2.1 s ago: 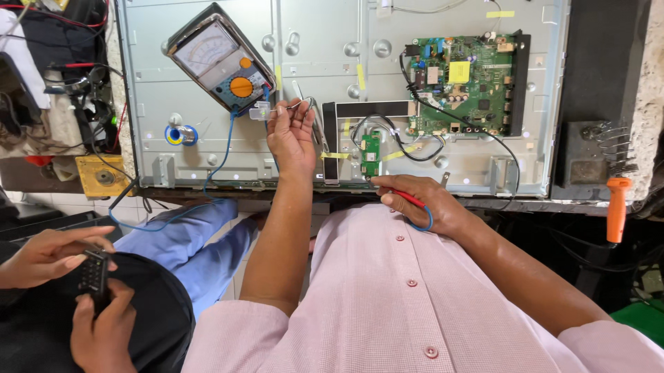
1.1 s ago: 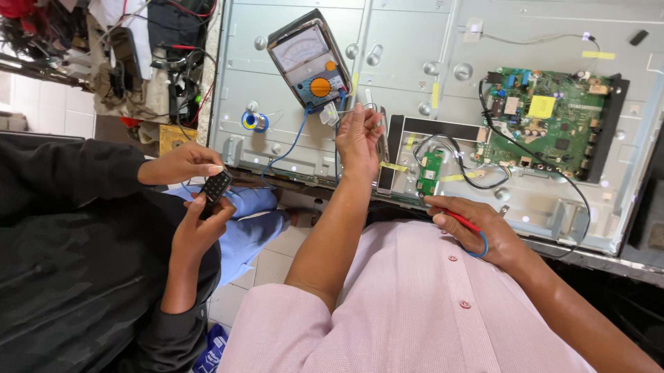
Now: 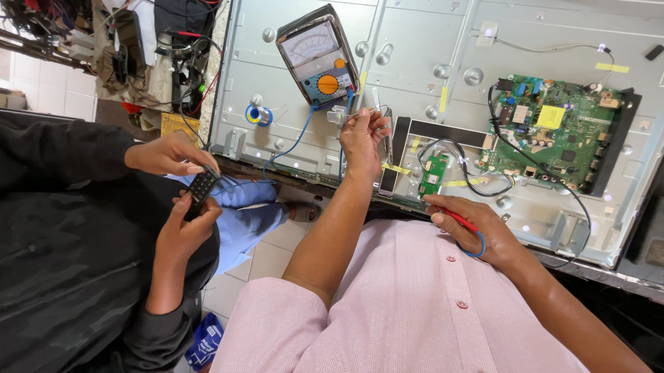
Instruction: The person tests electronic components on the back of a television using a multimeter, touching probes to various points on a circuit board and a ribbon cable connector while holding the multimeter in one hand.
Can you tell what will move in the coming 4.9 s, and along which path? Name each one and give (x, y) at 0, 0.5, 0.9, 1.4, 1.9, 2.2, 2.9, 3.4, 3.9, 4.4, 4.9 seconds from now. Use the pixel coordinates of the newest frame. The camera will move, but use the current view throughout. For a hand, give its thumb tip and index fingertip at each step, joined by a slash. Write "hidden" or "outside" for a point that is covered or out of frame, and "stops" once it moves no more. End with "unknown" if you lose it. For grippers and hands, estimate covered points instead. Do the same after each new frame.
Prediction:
small clear plastic module with thin wires: (336, 116) (338, 116) (340, 115) (349, 117) (357, 113) (366, 109) (340, 107) stops
left hand: (364, 110)/(371, 111) (364, 111)/(371, 112) (366, 111)/(373, 112) (375, 111)/(383, 114) (382, 117)/(388, 125) (387, 122)/(389, 130) (370, 116)/(376, 123) stops

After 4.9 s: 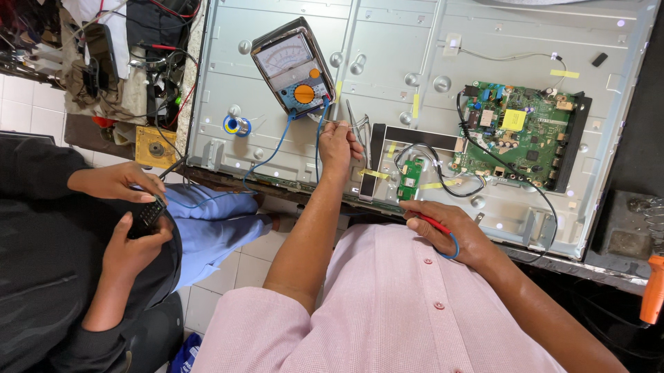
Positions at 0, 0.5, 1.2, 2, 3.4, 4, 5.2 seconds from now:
red test probe with blue lead: (434, 223) (377, 180) (428, 228) (444, 217) (444, 205) (444, 206) (434, 181)
right hand: (411, 223)/(400, 207) (361, 186)/(353, 155) (407, 228)/(395, 202) (425, 214)/(415, 192) (426, 200)/(431, 184) (427, 201)/(431, 185) (418, 175)/(418, 168)

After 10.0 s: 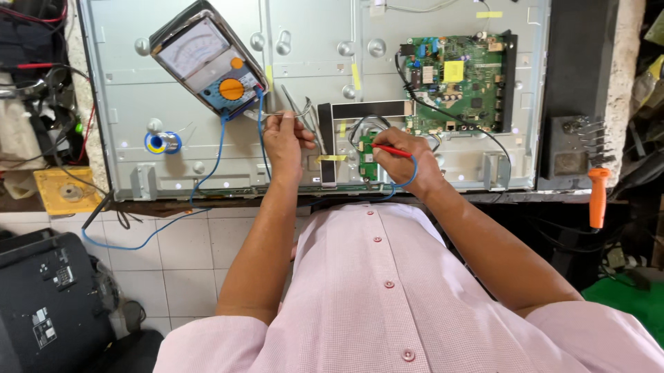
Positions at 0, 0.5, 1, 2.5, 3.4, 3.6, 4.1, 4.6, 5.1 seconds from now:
red test probe with blue lead: (393, 150) (393, 150) (393, 150) (393, 149) (397, 155) (405, 169) (490, 158) (543, 115) (556, 109)
left hand: (289, 113)/(293, 116) (289, 112)/(293, 116) (288, 112)/(292, 116) (288, 111)/(292, 114) (289, 112)/(292, 115) (288, 111)/(292, 114) (290, 112)/(292, 115) (286, 106)/(297, 116) (225, 99)/(218, 109)
right hand: (375, 150)/(374, 144) (375, 148)/(373, 143) (376, 148)/(375, 143) (375, 147)/(375, 143) (380, 154)/(376, 144) (386, 164)/(383, 156) (463, 144)/(466, 135) (518, 100)/(533, 92) (538, 93)/(552, 79)

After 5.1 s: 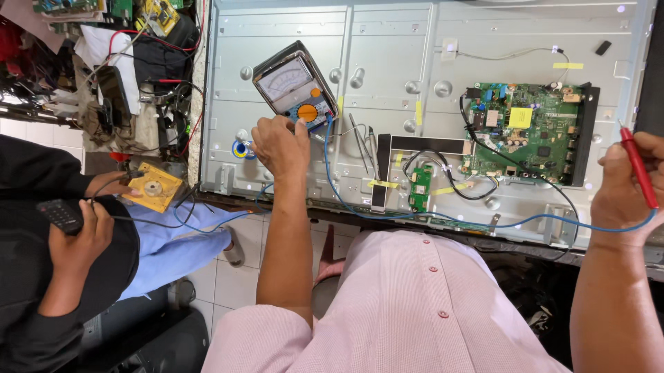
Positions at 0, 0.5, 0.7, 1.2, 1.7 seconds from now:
red test probe with blue lead: (638, 168) (641, 157) (631, 153) (609, 147) (598, 122)
left hand: (302, 119)/(294, 127) (311, 109)/(301, 121) (313, 111)/(300, 123) (313, 117)/(301, 122) (317, 135)/(292, 123)
right hand: (617, 148)/(636, 136) (622, 144)/(647, 127) (616, 143)/(641, 127) (596, 140)/(611, 126) (588, 119)/(593, 109)

